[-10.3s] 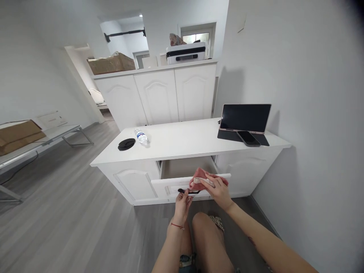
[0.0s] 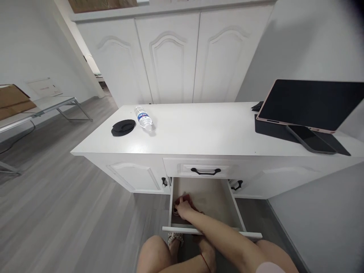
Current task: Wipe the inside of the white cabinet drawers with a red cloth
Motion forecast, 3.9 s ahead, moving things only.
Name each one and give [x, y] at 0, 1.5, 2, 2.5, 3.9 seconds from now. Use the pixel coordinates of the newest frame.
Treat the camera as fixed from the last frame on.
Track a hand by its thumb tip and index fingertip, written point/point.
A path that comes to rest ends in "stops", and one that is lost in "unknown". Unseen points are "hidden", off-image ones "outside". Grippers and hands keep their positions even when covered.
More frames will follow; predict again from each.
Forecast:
red patterned cloth: [183, 205] [187, 205] [185, 202] [220, 204] hidden
white drawer with black handle: hidden hidden [208, 204] [201, 200] [206, 203]
right hand: [183, 215]/[176, 208] [199, 213]/[186, 206] [185, 212]/[179, 210] [223, 211]/[214, 209] unknown

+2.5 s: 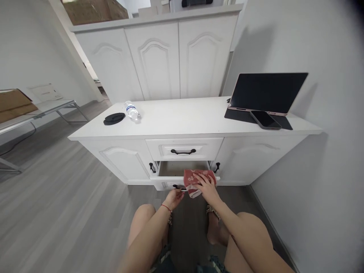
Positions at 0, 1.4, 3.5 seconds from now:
red patterned cloth: [197, 181] hidden [244, 182]
left hand: [181, 191]/[181, 188] [179, 195]/[178, 192] [182, 184]/[179, 180]

